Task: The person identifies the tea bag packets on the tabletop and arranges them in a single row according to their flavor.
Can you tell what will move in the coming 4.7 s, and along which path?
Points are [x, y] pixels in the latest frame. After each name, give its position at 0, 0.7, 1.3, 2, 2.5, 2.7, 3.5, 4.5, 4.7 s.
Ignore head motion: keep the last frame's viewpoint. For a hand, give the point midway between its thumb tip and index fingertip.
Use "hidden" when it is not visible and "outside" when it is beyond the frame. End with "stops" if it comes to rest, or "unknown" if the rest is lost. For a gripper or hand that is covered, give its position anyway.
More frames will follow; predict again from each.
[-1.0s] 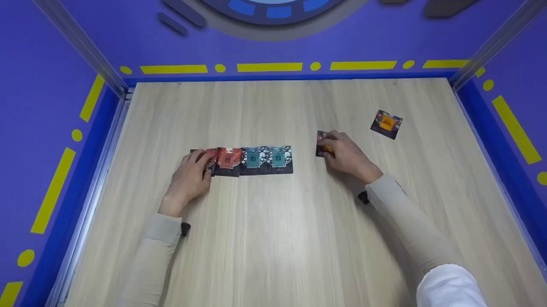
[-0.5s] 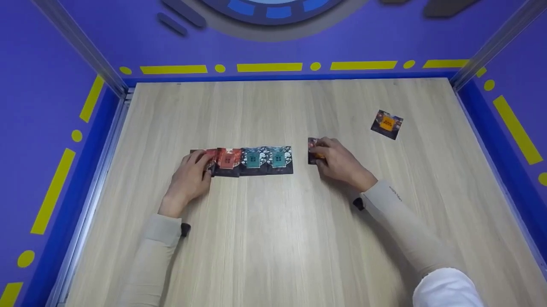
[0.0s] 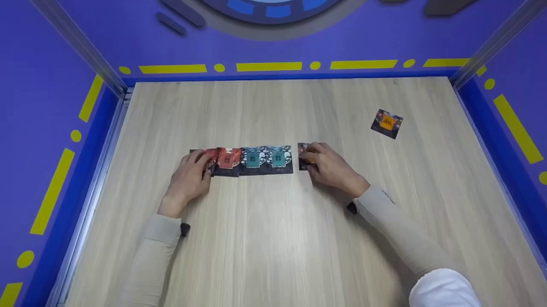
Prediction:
right hand: [307, 163] [301, 166] [301, 166] [312, 158] [340, 139] [350, 134] [380, 125] [382, 127] [381, 129]

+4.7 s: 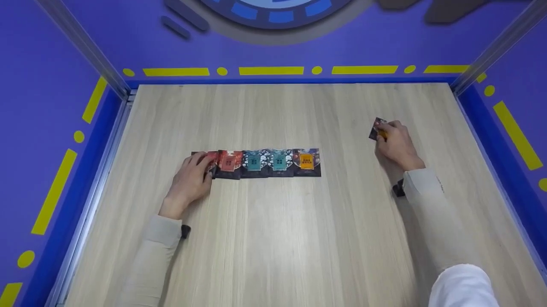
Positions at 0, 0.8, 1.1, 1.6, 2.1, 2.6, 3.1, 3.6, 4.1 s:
orange-label tea bag packet: [384, 132] [376, 141] [372, 144] [367, 148] [360, 152] [353, 156] [345, 159] [338, 161] [333, 162]
right hand: [381, 134] [372, 145] [368, 148] [363, 152] [356, 157] [349, 161] [342, 164] [334, 167] [330, 169]

